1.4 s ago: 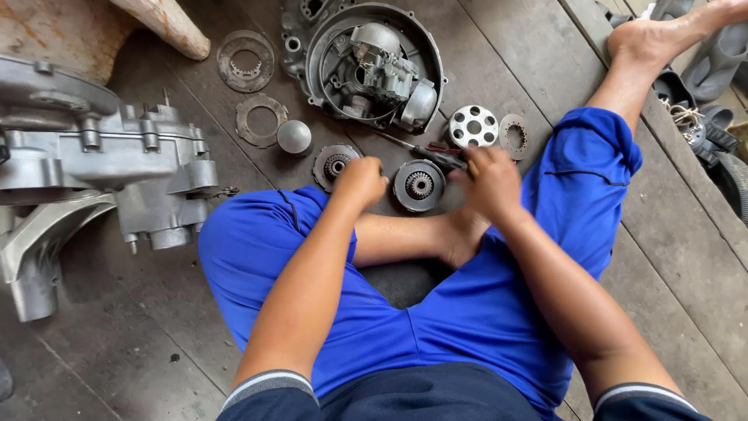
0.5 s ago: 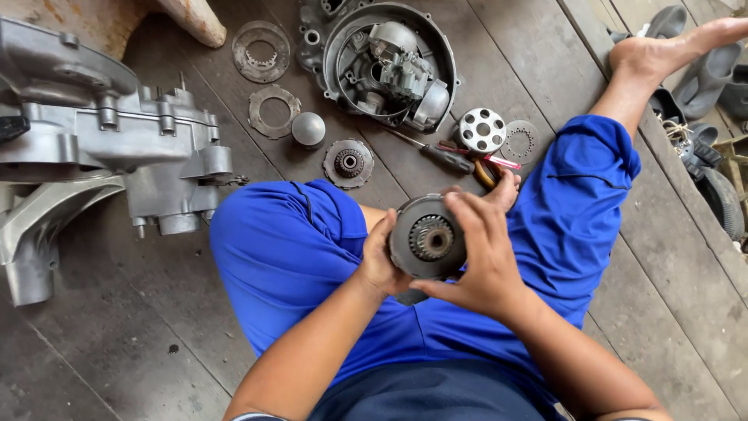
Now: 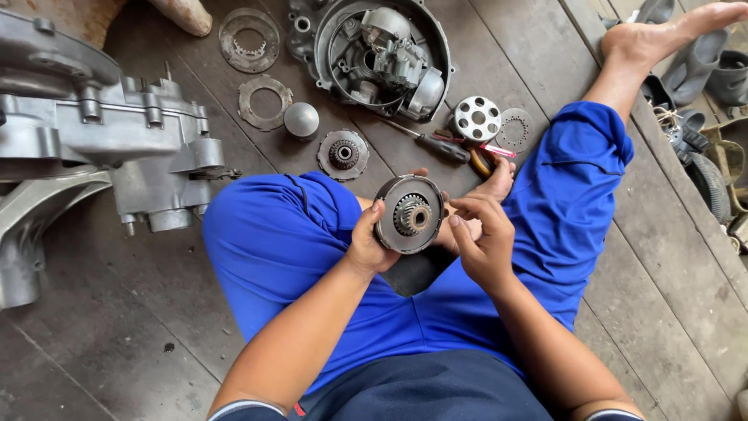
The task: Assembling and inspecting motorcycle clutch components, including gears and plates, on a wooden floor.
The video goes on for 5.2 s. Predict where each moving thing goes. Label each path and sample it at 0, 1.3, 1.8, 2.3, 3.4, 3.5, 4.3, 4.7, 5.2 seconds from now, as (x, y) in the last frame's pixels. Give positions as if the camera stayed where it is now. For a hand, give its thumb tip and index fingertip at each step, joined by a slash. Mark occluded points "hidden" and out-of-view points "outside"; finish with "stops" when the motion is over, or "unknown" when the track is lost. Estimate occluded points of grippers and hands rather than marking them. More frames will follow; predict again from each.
slotted metal clutch basket: (409, 215) (416, 222) (422, 232) (421, 240) (425, 254) (426, 253) (428, 263) (426, 255) (411, 223)
clutch gear hub with round flange: (414, 216) (421, 223) (428, 231) (425, 242) (432, 252) (433, 251) (434, 263) (431, 254) (415, 223)
thin wire retaining ring: hidden hidden hidden hidden hidden hidden (430, 257) (454, 176) (421, 171)
stack of clutch plates: (410, 215) (417, 222) (423, 232) (421, 240) (426, 253) (428, 252) (430, 263) (427, 255) (412, 223)
left hand: (381, 209)/(420, 174) (385, 195)/(425, 189) (389, 193)/(427, 200) (391, 203)/(423, 217) (397, 214)/(437, 221) (401, 214)/(443, 223) (412, 215)/(450, 240) (420, 208)/(444, 223) (378, 195)/(417, 189)
right hand: (448, 214)/(450, 201) (446, 212)/(450, 209) (417, 264)/(428, 200) (405, 297)/(442, 210) (409, 275)/(438, 217) (416, 272)/(443, 219) (426, 231)/(427, 230) (485, 154)/(482, 146) (434, 197)/(438, 174)

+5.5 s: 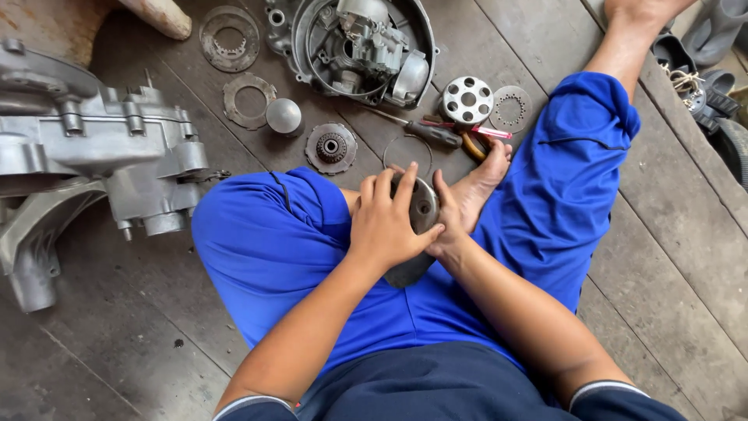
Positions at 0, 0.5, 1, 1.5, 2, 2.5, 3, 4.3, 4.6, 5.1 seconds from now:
slotted metal clutch basket: (416, 206) (422, 210) (414, 206) (394, 175) (420, 210) (396, 200) (400, 200) (412, 198) (408, 195) (401, 197)
clutch gear hub with round flange: hidden hidden hidden hidden (430, 210) (405, 198) (416, 199) (418, 204) (435, 202) (482, 201)
perforated clutch plate with brass shaft: hidden hidden hidden (456, 185) hidden hidden hidden hidden (413, 207) (403, 201)
stack of clutch plates: hidden hidden hidden (468, 186) (452, 218) (446, 161) (431, 163) stops
left hand: (440, 230)/(413, 163) (451, 234)/(431, 169) (450, 234)/(424, 162) (373, 160)/(389, 128) (382, 178)/(427, 168) (359, 180)/(407, 160) (381, 191)/(412, 177) (388, 192)/(424, 179) (387, 190)/(418, 174) (372, 179)/(412, 168)
right hand: (442, 171)/(397, 172) (442, 162)/(394, 173) (442, 171)/(403, 176) (477, 185)/(451, 145) (423, 227)/(444, 170) (435, 182)/(435, 137) (412, 224)/(414, 178) (422, 220)/(421, 190) (433, 221)/(439, 187) (479, 215)/(489, 195)

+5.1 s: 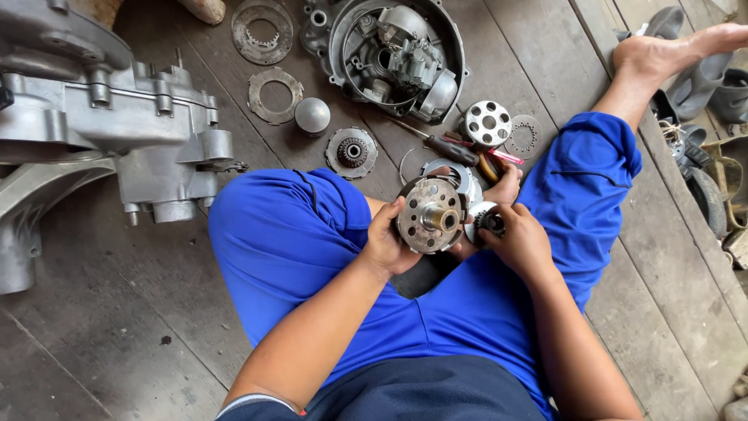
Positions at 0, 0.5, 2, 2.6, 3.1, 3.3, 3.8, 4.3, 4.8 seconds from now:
slotted metal clutch basket: (429, 212) (426, 216) (430, 214) (424, 217) (433, 208) (412, 207) (418, 215) (419, 213) (400, 196)
perforated clutch plate with brass shaft: (431, 216) (439, 223) (440, 216) (438, 217) (450, 208) (470, 209) (432, 218) (425, 214) (400, 196)
left hand: (402, 191)/(443, 184) (405, 205)/(436, 190) (408, 202)/(445, 178) (414, 225)/(436, 171) (421, 210)/(438, 157) (373, 193)/(417, 153) (390, 214)/(436, 166) (393, 216)/(438, 186) (371, 193)/(402, 149)
right hand: (483, 235)/(494, 217) (444, 233)/(454, 213) (442, 227)/(455, 207) (430, 223)/(445, 208) (447, 218)/(461, 199) (487, 210)/(484, 195) (431, 228)/(446, 209) (416, 226)/(430, 198) (476, 245)/(488, 210)

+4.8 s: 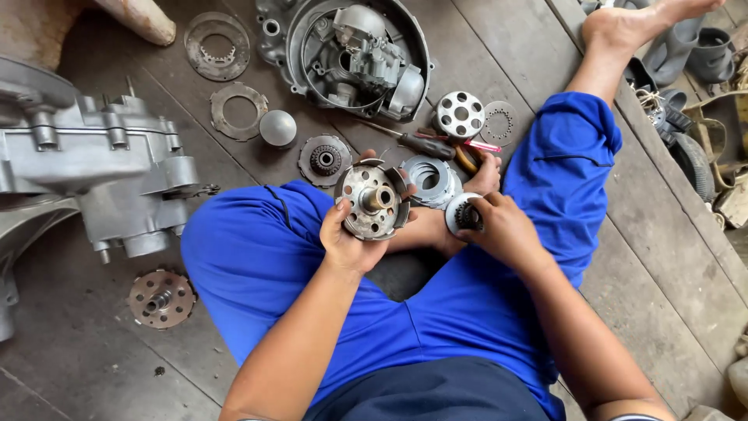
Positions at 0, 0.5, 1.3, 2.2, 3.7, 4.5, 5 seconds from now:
slotted metal clutch basket: (373, 201) (382, 207) (390, 213) (385, 205) (393, 229) (396, 225) (394, 222)
clutch gear hub with round flange: (466, 215) (514, 210) (475, 221) (459, 228) (459, 228) (418, 235) (401, 223)
perforated clutch plate with brass shaft: (373, 201) (382, 208) (390, 213) (384, 205) (395, 227) hidden hidden
thin inner-toothed steel disc with small holes: (499, 123) (499, 123) (499, 123) (496, 121) (386, 232) (385, 229) hidden
left hand: (341, 202)/(370, 152) (343, 200)/(385, 160) (354, 203)/(399, 167) (349, 196)/(402, 162) (352, 208)/(416, 181) (364, 201)/(411, 189) (361, 207)/(407, 195)
right hand: (461, 238)/(470, 201) (528, 202)/(520, 207) (479, 230)/(482, 205) (505, 127)/(521, 120) (462, 215)/(463, 213) (413, 254)/(425, 222) (394, 240)/(403, 202)

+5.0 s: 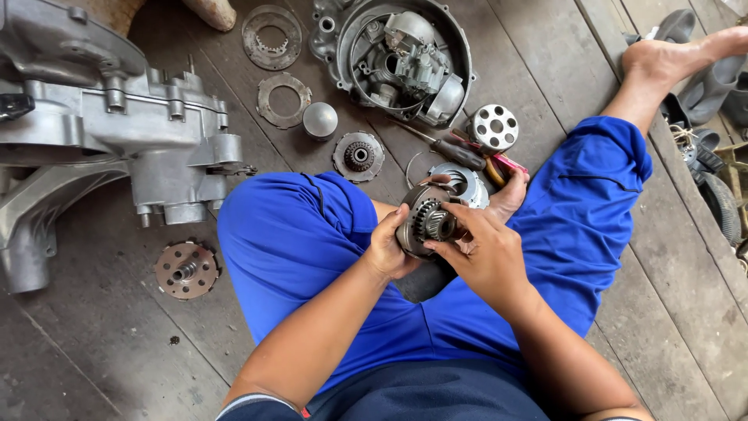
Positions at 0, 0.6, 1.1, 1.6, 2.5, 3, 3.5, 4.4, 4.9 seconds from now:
slotted metal clutch basket: (425, 221) (425, 219) (441, 220) (437, 220) (431, 219) (430, 222) (432, 223) (424, 227) (423, 226)
clutch gear hub with round flange: (435, 222) (438, 219) (456, 219) (454, 222) (451, 218) (448, 221) (447, 223) (443, 226) (468, 240)
left hand: (396, 203)/(441, 197) (405, 205)/(436, 169) (430, 213)/(439, 169) (420, 191)/(441, 177) (412, 182)/(444, 201) (411, 187)/(441, 198) (413, 183)/(442, 201) (390, 190)/(437, 200) (397, 186)/(449, 190)
right hand: (426, 238)/(441, 201) (435, 237)/(440, 198) (457, 231)/(454, 209) (456, 218)/(457, 228) (448, 235)/(455, 199) (444, 239)/(451, 204) (445, 230)/(457, 219) (431, 243)/(441, 209) (459, 265)/(480, 226)

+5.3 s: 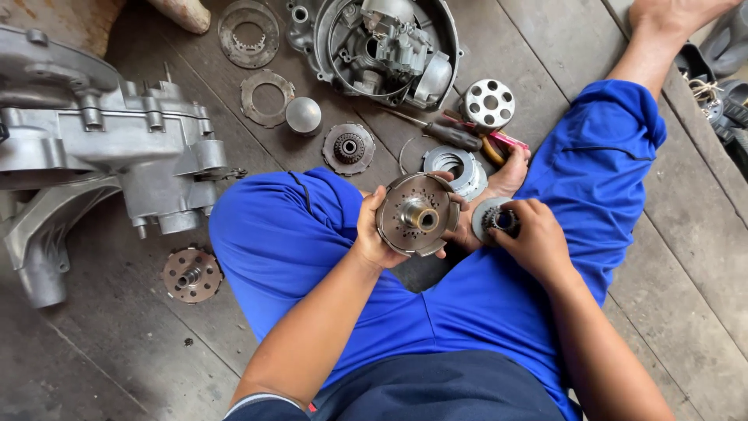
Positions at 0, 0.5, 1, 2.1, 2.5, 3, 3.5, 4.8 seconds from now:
slotted metal clutch basket: (416, 215) (473, 234) (387, 194) (413, 213) (408, 205) (410, 209) (420, 214) (396, 202)
clutch gear hub with round flange: (497, 221) (511, 212) (502, 217) (412, 217) (408, 206) (421, 211) (430, 217) (395, 202)
perforated clutch plate with brass shaft: (417, 215) (403, 205) (388, 194) hidden hidden hidden hidden hidden
thin inner-toothed steel disc with small holes: (415, 216) hidden hidden (441, 218) (519, 215) (409, 211) (420, 215) (396, 202)
left hand: (375, 187)/(445, 175) (499, 260)/(488, 190) (337, 180)/(400, 145) (378, 193)/(420, 192) (371, 179)/(426, 167) (365, 182)/(424, 179) (386, 200)/(429, 191) (352, 178)/(418, 152)
right hand: (495, 235)/(506, 210) (512, 201)/(456, 193) (492, 226)/(504, 199) (410, 235)/(421, 197) (493, 259)/(524, 167) (402, 255)/(420, 193) (391, 246)/(419, 185) (632, 157)/(630, 158)

